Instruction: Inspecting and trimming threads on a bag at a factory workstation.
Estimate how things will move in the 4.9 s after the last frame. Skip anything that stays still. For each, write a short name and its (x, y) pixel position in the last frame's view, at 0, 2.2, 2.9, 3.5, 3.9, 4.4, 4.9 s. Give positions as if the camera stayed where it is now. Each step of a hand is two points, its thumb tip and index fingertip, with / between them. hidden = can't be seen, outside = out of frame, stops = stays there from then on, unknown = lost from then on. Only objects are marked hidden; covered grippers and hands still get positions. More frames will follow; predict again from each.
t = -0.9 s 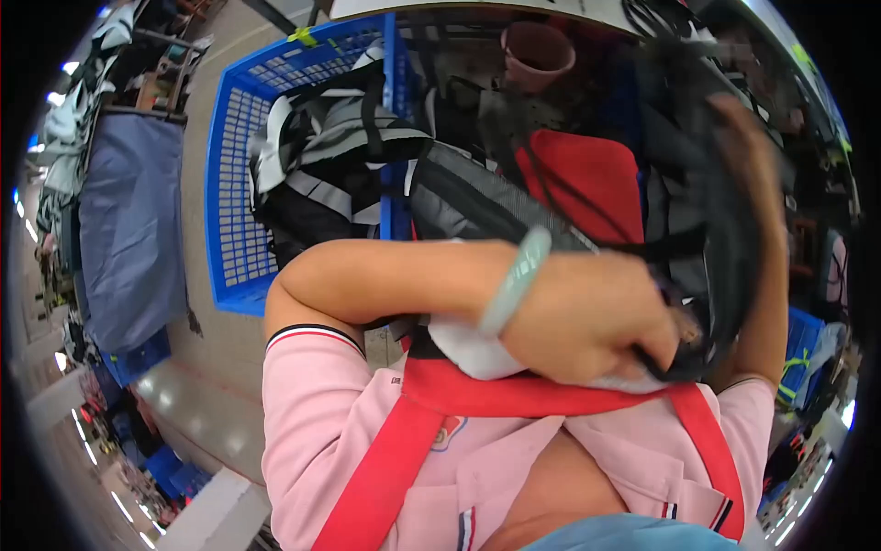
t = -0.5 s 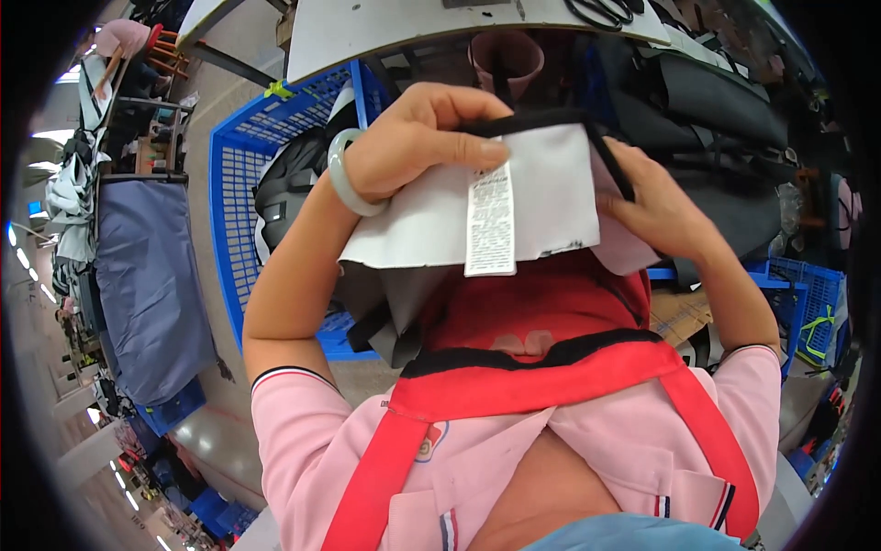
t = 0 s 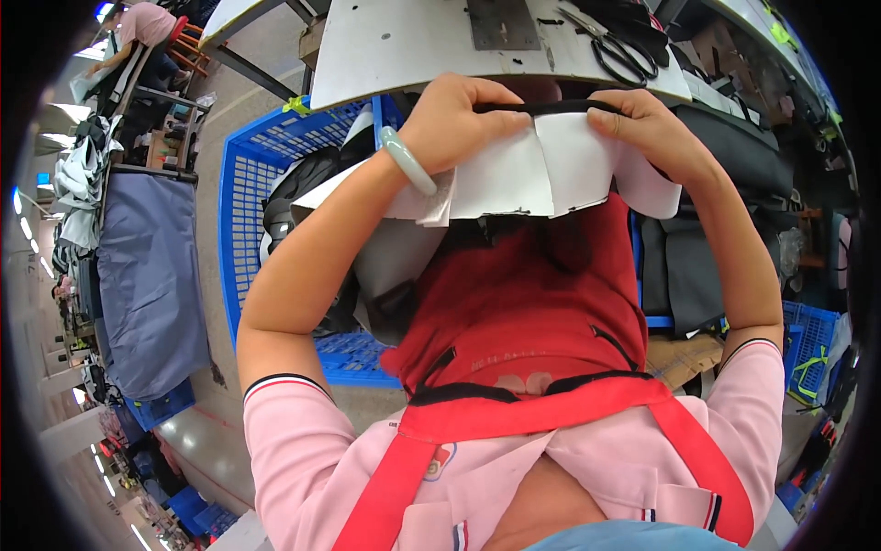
black-handled scissors: (610, 45) (610, 45) (605, 50) (561, 150) (557, 166) (571, 115) (606, 58)
gray and white bag panel: (434, 214) (448, 216) (480, 189) (452, 191) (447, 197) (445, 198) (418, 225)
left hand: (523, 124)/(522, 117) (510, 163)/(496, 166) (551, 95)/(550, 98) (513, 104)/(512, 97) (509, 116)/(512, 107) (510, 116)/(511, 108) (571, 200)/(573, 192)

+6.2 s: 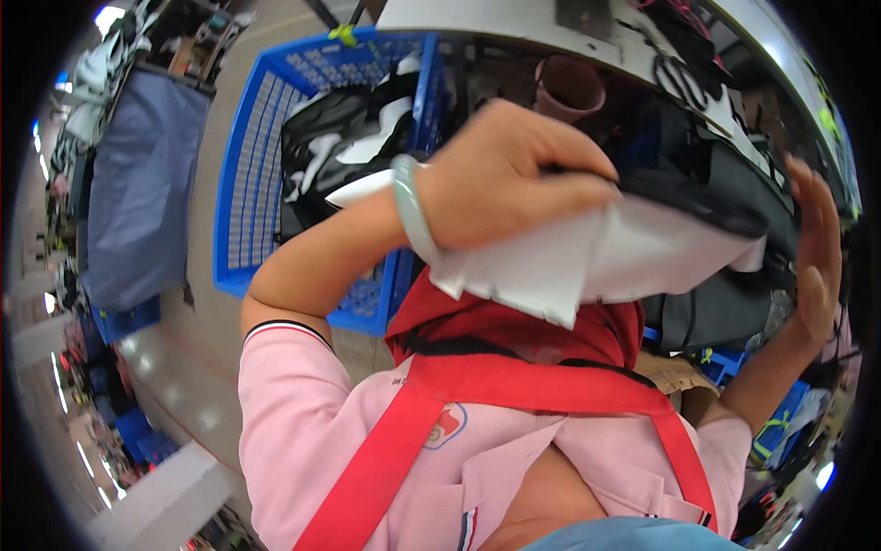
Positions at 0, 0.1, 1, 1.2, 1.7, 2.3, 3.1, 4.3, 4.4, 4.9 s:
gray and white bag panel: (674, 241) (706, 261) (647, 102) (643, 97) (646, 92) (721, 463) hidden hidden hidden hidden
gray and white bag panel: (502, 262) (575, 295) (505, 55) (502, 55) (490, 46) (520, 146) (562, 186) (646, 141) (650, 138) (632, 91)
gray and white bag panel: hidden hidden hidden hidden hidden hidden (392, 85) (491, 123) (492, 118) (504, 56)
left hand: (589, 190)/(591, 179) (660, 227)/(660, 211) outside outside outside (607, 81)/(599, 86) (456, 90)/(462, 82) (609, 62)/(610, 66) (607, 48)/(608, 54) outside
right hand: (761, 255)/(768, 176) (719, 249)/(719, 157) (628, 24)/(617, 25) (624, 16)/(617, 20) (653, 23)/(649, 21) (752, 444)/(762, 432) (634, 201)/(624, 193) (647, 93)/(633, 93) (647, 78)/(632, 82) (628, 10)/(618, 10)

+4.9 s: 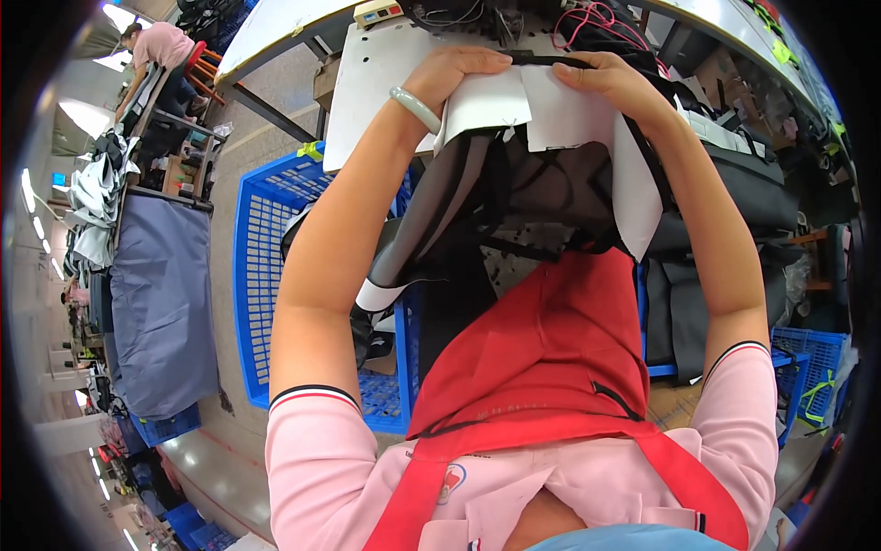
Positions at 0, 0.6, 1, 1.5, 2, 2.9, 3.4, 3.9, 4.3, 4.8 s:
gray and white bag panel: (585, 158) (582, 140) (645, 188) (730, 484) hidden hidden hidden hidden hidden hidden
gray and white bag panel: (447, 172) (442, 151) (445, 182) (513, 288) (453, 291) (543, 264) (524, 524) (628, 336) (626, 278) (620, 226)
gray and white bag panel: hidden hidden hidden hidden (366, 240) (370, 244) (367, 436) (490, 322) (456, 264) (461, 210)
left hand: (504, 62)/(507, 60) (498, 40)/(506, 44) (492, 90)/(499, 91) (570, 277)/(567, 272) (586, 361)/(592, 357) (436, 256)/(431, 239) (685, 452)/(621, 430) (519, 204)/(541, 179) (525, 120)/(522, 109) (511, 75)/(516, 75)
right hand: (556, 69)/(550, 65) (546, 50)/(545, 49) (660, 105)/(652, 90) (759, 421)/(762, 409) (555, 287)/(546, 275) (668, 278)/(672, 280) (678, 468)/(681, 294) (597, 229)/(595, 204) (583, 124)/(573, 121) (572, 82)/(566, 85)

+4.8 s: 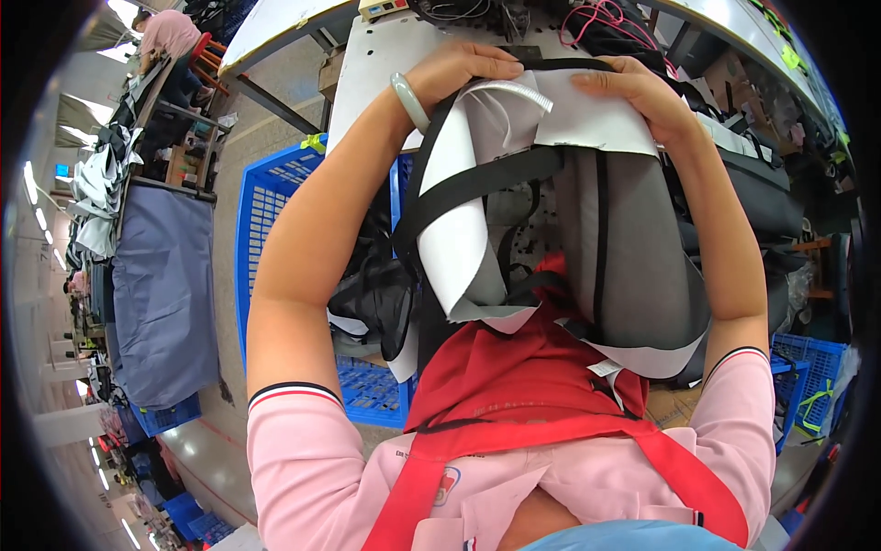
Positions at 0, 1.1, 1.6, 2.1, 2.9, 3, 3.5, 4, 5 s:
gray and white bag panel: (622, 227) (617, 222) (752, 479) hidden hidden hidden hidden hidden hidden
gray and white bag panel: (461, 207) (473, 208) (552, 245) (464, 228) (492, 265) (500, 293) (630, 232) (612, 168) (661, 200)
gray and white bag panel: hidden hidden hidden hidden (410, 277) (397, 306) (423, 264) (435, 197) (442, 236)
left hand: (516, 71)/(521, 70) (497, 74)/(495, 72) (511, 262)/(520, 258) (424, 237)/(422, 214) (435, 243)/(445, 224) (450, 246)/(460, 222) (523, 134)/(533, 114) (504, 72)/(507, 63) (494, 124)/(497, 110)
right hand: (578, 79)/(571, 82) (622, 81)/(609, 82) unknown

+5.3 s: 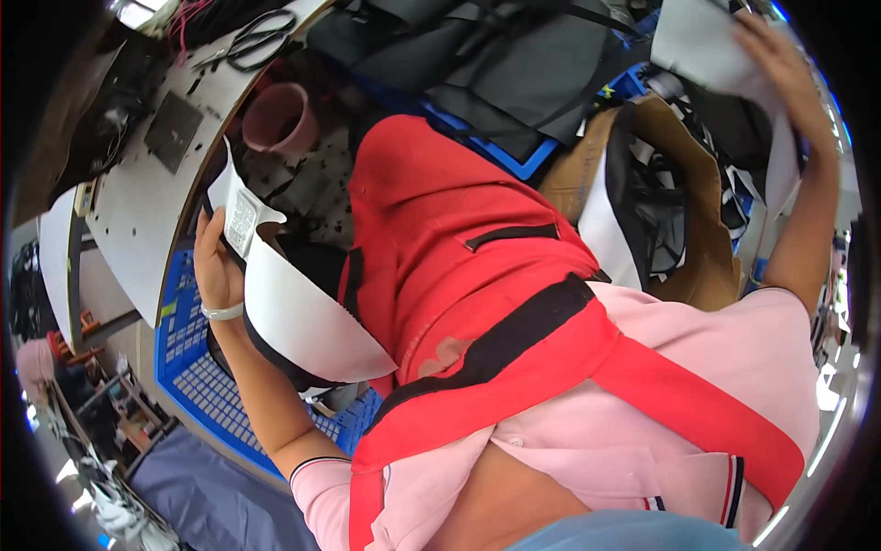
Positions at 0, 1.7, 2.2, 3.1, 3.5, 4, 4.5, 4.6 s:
gray and white bag panel: (296, 303) (388, 86) (395, 131) (278, 131) (317, 118) (297, 124) (284, 111) (277, 118)
gray and white bag panel: hidden (277, 337) (285, 360) (232, 312) (229, 289) (221, 252) (219, 247) (225, 250)
left hand: (219, 213)/(219, 191) (238, 265)/(245, 253) (240, 197)/(248, 164) (170, 174)/(175, 149) (167, 154)/(174, 135) (142, 131)/(150, 121) (130, 133)/(138, 120) (131, 147)/(139, 133)
right hand: (728, 65)/(722, 51) (507, 44)/(485, 38) (260, 128)/(280, 124) (344, 115)/(325, 103) (206, 113)/(204, 100) (169, 96)/(180, 82) (164, 83)/(176, 68) (178, 72)/(187, 52)

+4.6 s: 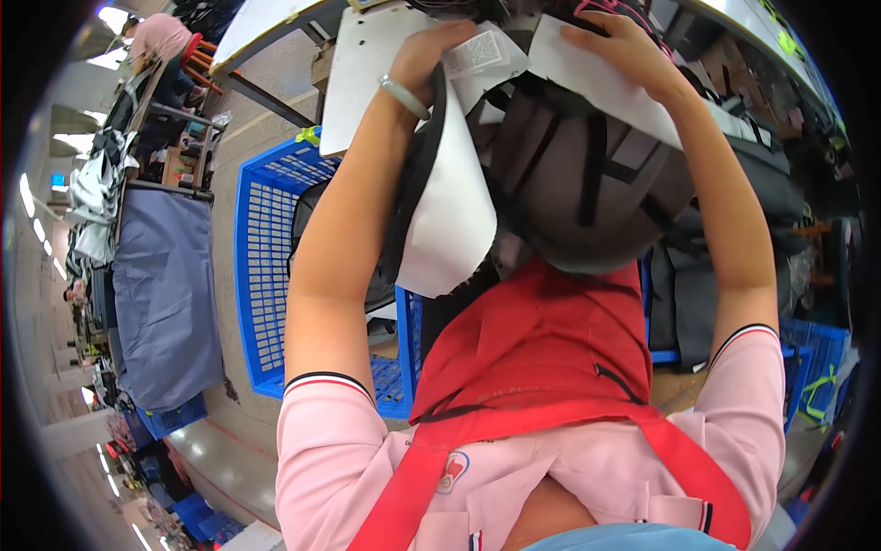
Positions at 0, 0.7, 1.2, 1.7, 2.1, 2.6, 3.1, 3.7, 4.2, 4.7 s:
gray and white bag panel: (585, 158) (716, 471) hidden hidden hidden hidden hidden hidden hidden hidden
gray and white bag panel: (447, 186) (463, 270) (478, 274) (578, 270) (609, 348) (613, 228) (585, 154) (564, 124) hidden hidden
gray and white bag panel: hidden hidden (360, 208) (342, 229) (278, 325) (409, 252) (446, 153) (418, 143) (417, 233) (409, 264)
left hand: (475, 30)/(482, 26) (505, 166)/(510, 160) (541, 185)/(544, 180) (429, 248)/(428, 243) (599, 323)/(576, 301) (525, 147)/(519, 129) (509, 48)/(505, 42) (489, 29)/(489, 23) (584, 205)/(588, 198) (575, 278)/(577, 276)
right hand: (570, 39)/(577, 29) (753, 432)/(765, 422) (514, 292)/(509, 285) (703, 241)/(696, 234) (632, 348)/(598, 270) (576, 134)/(565, 135) (544, 46)/(530, 49) (523, 25)/(512, 28) unknown

